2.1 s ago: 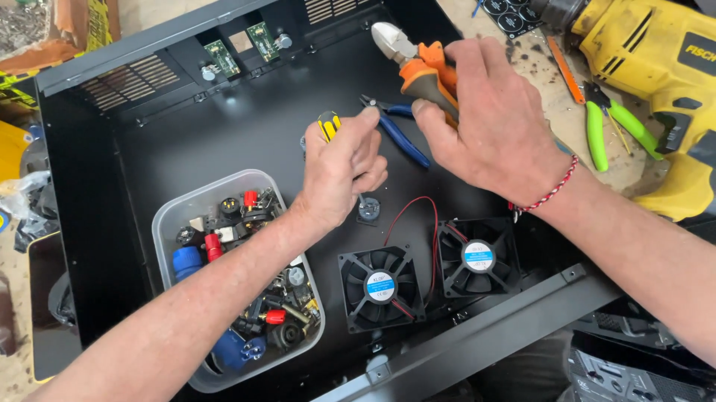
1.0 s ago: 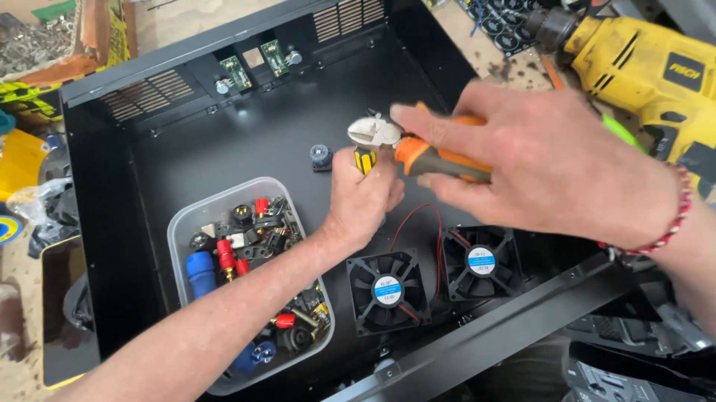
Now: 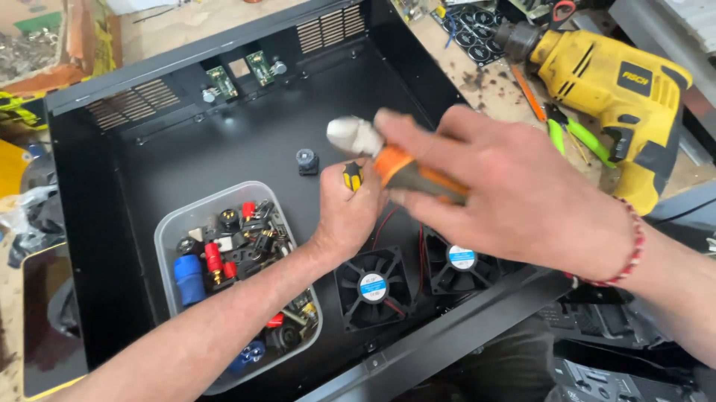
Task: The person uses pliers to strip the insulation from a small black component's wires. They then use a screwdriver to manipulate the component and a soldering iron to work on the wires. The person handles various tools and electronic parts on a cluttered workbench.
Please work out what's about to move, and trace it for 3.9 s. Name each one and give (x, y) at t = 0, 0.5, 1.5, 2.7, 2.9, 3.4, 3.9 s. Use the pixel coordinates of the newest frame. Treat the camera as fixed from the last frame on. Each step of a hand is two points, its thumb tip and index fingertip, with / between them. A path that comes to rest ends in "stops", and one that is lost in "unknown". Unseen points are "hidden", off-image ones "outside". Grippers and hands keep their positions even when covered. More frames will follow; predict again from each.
orange-handled cutting pliers: (394, 164) (433, 112) (394, 186) (418, 151) (440, 119) (421, 165) (426, 167)
small yellow and black screwdriver: (352, 178) (345, 175) (359, 184) (341, 129) (362, 161) (330, 206) (312, 197)
left hand: (374, 161)/(364, 194) (380, 150)/(354, 192) (383, 177)/(394, 175) (375, 123)/(355, 158) (374, 169)/(360, 181) (306, 213)/(310, 203) (359, 243)/(361, 216)
right hand: (400, 197)/(382, 125) (410, 143)/(433, 65) (399, 206)/(379, 144) (403, 162)/(417, 96) (412, 140)/(434, 72) (421, 174)/(419, 137) (426, 183)/(444, 152)

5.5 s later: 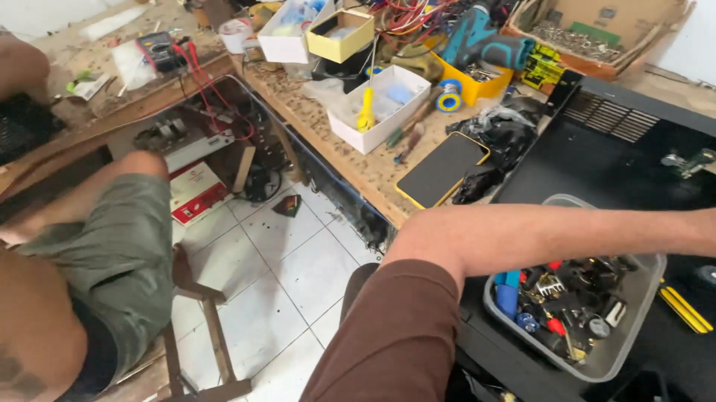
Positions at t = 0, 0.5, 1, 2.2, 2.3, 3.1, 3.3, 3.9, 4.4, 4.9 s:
small yellow and black screwdriver: (682, 307) (682, 307) (682, 307) (682, 307) (682, 307) (682, 307) (682, 307) outside outside outside

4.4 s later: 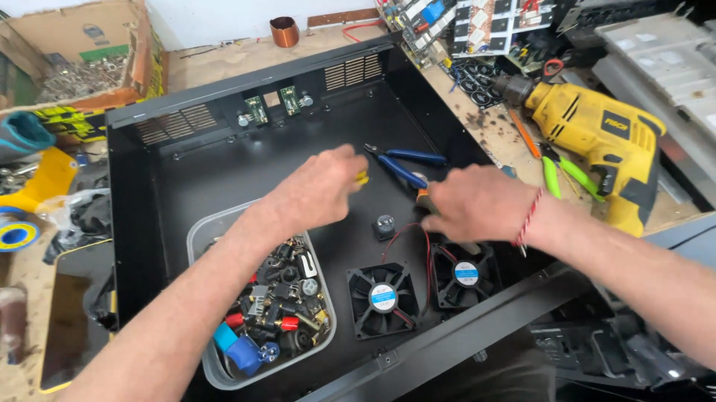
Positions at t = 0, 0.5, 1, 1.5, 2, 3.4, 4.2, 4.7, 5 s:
orange-handled cutting pliers: (430, 197) (429, 174) (487, 158) (474, 165) (467, 167) (469, 160) (409, 173) (453, 132) (448, 136)
small yellow and black screwdriver: (360, 178) (369, 172) (389, 169) (395, 166) (393, 168) (388, 175) (383, 184) (386, 173) (390, 173)
left hand: (352, 188)/(360, 181) (374, 164)/(396, 161) (378, 177)/(400, 172) (379, 176)/(399, 168) (379, 178)/(400, 168) (374, 179)/(395, 179) (377, 184)/(394, 187) (374, 174)/(393, 172) (377, 175)/(396, 175)
right hand: (426, 226)/(446, 200) (437, 195)/(447, 168) (476, 190)/(502, 158) (462, 195)/(489, 173) (458, 197)/(487, 175) (450, 200)/(483, 113) (410, 207)/(409, 133) (439, 163)/(472, 88) (437, 167)/(468, 94)

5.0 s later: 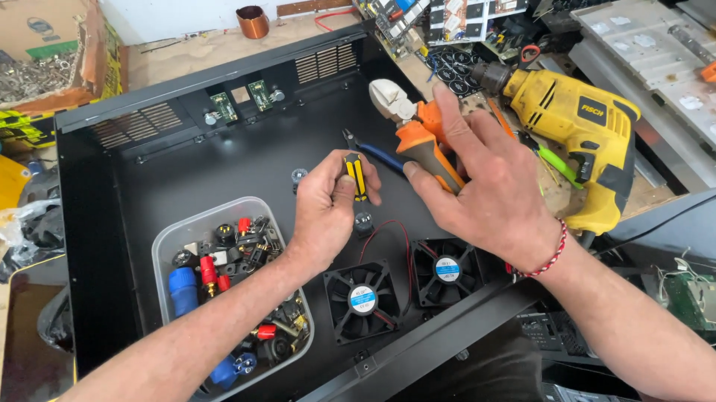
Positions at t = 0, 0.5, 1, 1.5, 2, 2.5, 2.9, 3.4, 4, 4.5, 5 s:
orange-handled cutting pliers: (420, 134) (444, 141) (432, 150) (385, 177) (397, 157) (378, 174) (392, 138) (363, 138) (363, 139) (370, 141) (370, 141)
small yellow and black screwdriver: (356, 179) (358, 180) (358, 180) (365, 188) (366, 189) (358, 180) (325, 144) (257, 119) (257, 162) (246, 165) (246, 165)
small black cylindrical component: (362, 223) (362, 223) (362, 223) (362, 223) (362, 223) (362, 223) (362, 223) (362, 223) (362, 223) (351, 202) (354, 229)
small black cylindrical component: (299, 180) (299, 180) (299, 180) (299, 180) (299, 180) (299, 180) (299, 180) (299, 180) (299, 180) (304, 188) (320, 233)
left hand: (350, 175)/(370, 175) (353, 172)/(373, 180) (353, 174)/(373, 178) (361, 187)/(382, 184) (364, 180)/(380, 190) (354, 177)/(374, 178) (317, 136)/(345, 143) (267, 126)/(256, 126) (248, 177)/(242, 164) (300, 205)/(305, 186) (313, 247)/(326, 228)
right hand: (413, 165)/(440, 88) (428, 174)/(470, 77) (421, 180)/(456, 90) (395, 209)/(378, 129) (407, 199)/(380, 123) (386, 206)/(360, 144) (394, 171)/(394, 102) (367, 157)/(382, 120) (368, 161)/(370, 151) (357, 216)/(360, 197) (360, 239)/(365, 223)

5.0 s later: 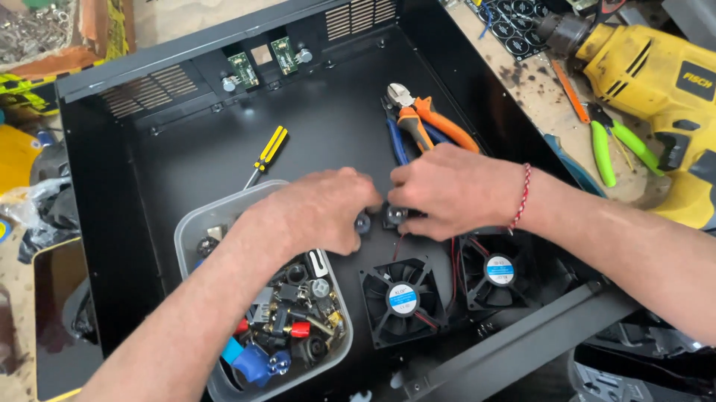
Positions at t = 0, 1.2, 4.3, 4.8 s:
yellow electric drill: (669, 89) (669, 89) (669, 89) (642, 121)
left hand: (352, 238)/(366, 216) (279, 190)/(291, 191) (136, 42)/(128, 15) outside
right hand: (403, 229)/(408, 210) (472, 181)/(462, 134) outside outside

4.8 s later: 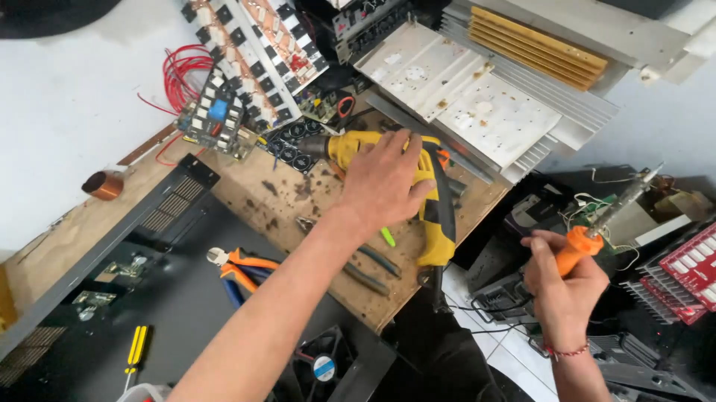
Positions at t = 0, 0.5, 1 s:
orange-handled soldering iron: (584, 241) (606, 248) (603, 257)
yellow electric drill: (408, 173) (386, 197) (366, 219)
left hand: (432, 184)/(414, 139) (443, 204)/(411, 150) (408, 218)/(386, 165)
right hand: (539, 240)/(535, 236) (567, 242)/(562, 240) (568, 250)/(565, 248)

